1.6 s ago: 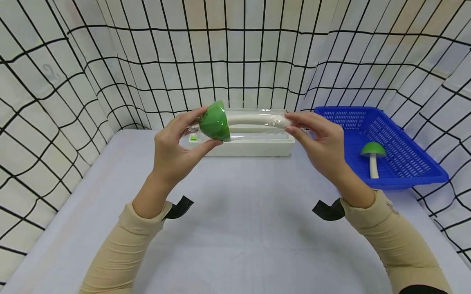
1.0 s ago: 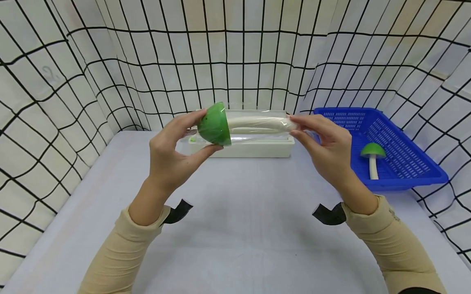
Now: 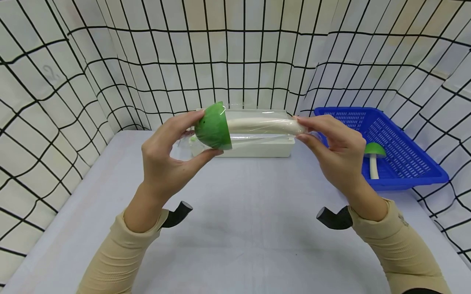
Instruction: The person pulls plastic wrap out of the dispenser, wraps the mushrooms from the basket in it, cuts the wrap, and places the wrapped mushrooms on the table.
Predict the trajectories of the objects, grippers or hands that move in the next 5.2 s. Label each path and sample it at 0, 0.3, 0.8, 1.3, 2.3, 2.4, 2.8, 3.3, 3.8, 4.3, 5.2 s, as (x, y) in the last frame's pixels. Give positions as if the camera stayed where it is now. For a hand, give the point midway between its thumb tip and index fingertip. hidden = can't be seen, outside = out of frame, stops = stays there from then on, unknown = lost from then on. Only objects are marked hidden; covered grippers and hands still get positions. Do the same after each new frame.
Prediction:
green-capped toy mushroom: (235, 126) (236, 128) (236, 134) (238, 141) (239, 157) (240, 160) (238, 162) (242, 172) (238, 171) (238, 180) (240, 193)
clear plastic wrap sheet: (249, 131) (249, 132) (249, 136) (249, 141) (248, 152) (248, 154) (248, 157) (250, 168) (248, 170) (248, 177) (248, 188)
left hand: (202, 133) (203, 135) (203, 140) (204, 147) (207, 156) (210, 157) (212, 158) (214, 169) (212, 167) (214, 175) (219, 178)
right hand: (290, 130) (292, 132) (297, 137) (299, 145) (289, 156) (287, 157) (285, 157) (275, 160) (268, 172) (269, 179) (266, 190)

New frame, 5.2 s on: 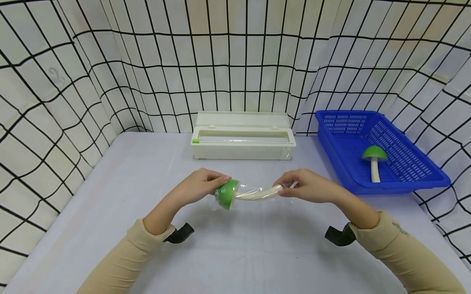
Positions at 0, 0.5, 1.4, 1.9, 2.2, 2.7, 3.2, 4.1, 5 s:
green-capped toy mushroom: (241, 194) (238, 191) (235, 182) (234, 177) (233, 175) (233, 173) (233, 169) (233, 163) (232, 161)
clear plastic wrap sheet: (249, 189) (247, 185) (242, 171) (240, 165) (240, 164) (240, 163) (241, 161) stops
left hand: (221, 179) (217, 177) (217, 182) (216, 176) (214, 171) (213, 169) (214, 167) (212, 166) (209, 155)
right hand: (267, 192) (261, 184) (255, 177) (254, 177) (253, 175) (253, 172) (254, 168) (246, 164) (248, 161)

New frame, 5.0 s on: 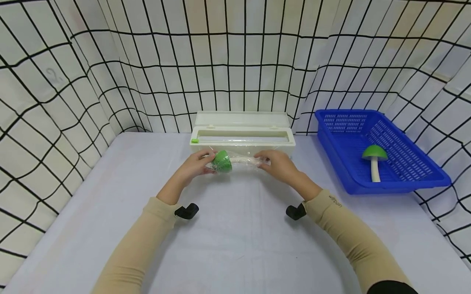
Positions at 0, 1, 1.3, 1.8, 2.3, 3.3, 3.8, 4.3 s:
clear plastic wrap sheet: (239, 158) (238, 161) (238, 161) (239, 161) (238, 161) (216, 163) stops
left hand: (208, 155) (202, 162) (203, 159) (206, 160) (204, 159) (183, 138) (191, 139) (192, 138)
right hand: (247, 161) (249, 165) (249, 163) (249, 166) (248, 167) (236, 143) (207, 140) (191, 141)

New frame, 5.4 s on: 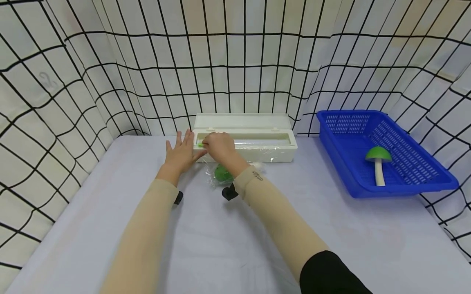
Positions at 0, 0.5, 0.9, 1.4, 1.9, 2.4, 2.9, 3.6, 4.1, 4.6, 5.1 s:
small green cutter slider: (201, 145) (203, 145) (206, 145) (207, 146) (211, 145) (212, 145) stops
right hand: (195, 145) (197, 145) (199, 145) (202, 146) stops

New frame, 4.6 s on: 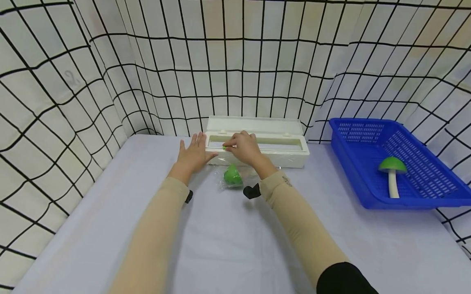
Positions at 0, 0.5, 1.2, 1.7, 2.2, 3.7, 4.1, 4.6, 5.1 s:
clear plastic wrap sheet: (238, 167) (238, 167) (238, 167) (238, 167) (238, 167) (238, 167) (261, 172) (265, 176) (266, 178)
small green cutter slider: (225, 148) (226, 148) (227, 148) (288, 147) (300, 149) hidden hidden hidden (305, 149)
left hand: (202, 143) (202, 142) (203, 143) (204, 142) (204, 141) (204, 143) (202, 148) (207, 152) (208, 153)
right hand: (215, 148) (216, 147) (218, 148) (277, 148) (290, 147) (284, 149) (285, 152) (286, 160) (285, 165)

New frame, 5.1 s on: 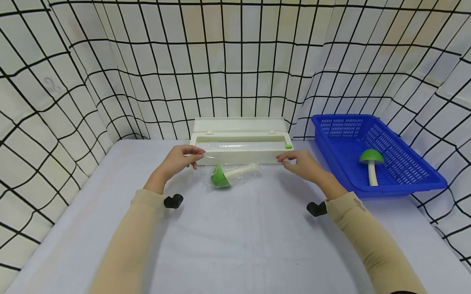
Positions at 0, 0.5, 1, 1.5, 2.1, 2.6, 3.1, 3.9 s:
clear plastic wrap sheet: (236, 168) (235, 173) (233, 177) (233, 180) (234, 174) stops
left hand: (195, 155) (196, 157) (190, 162) (189, 173) (203, 175) (203, 176) (204, 175) (201, 168)
right hand: (270, 162) (264, 181) (264, 190) (258, 187) (254, 189) (253, 181) (243, 170) (241, 170)

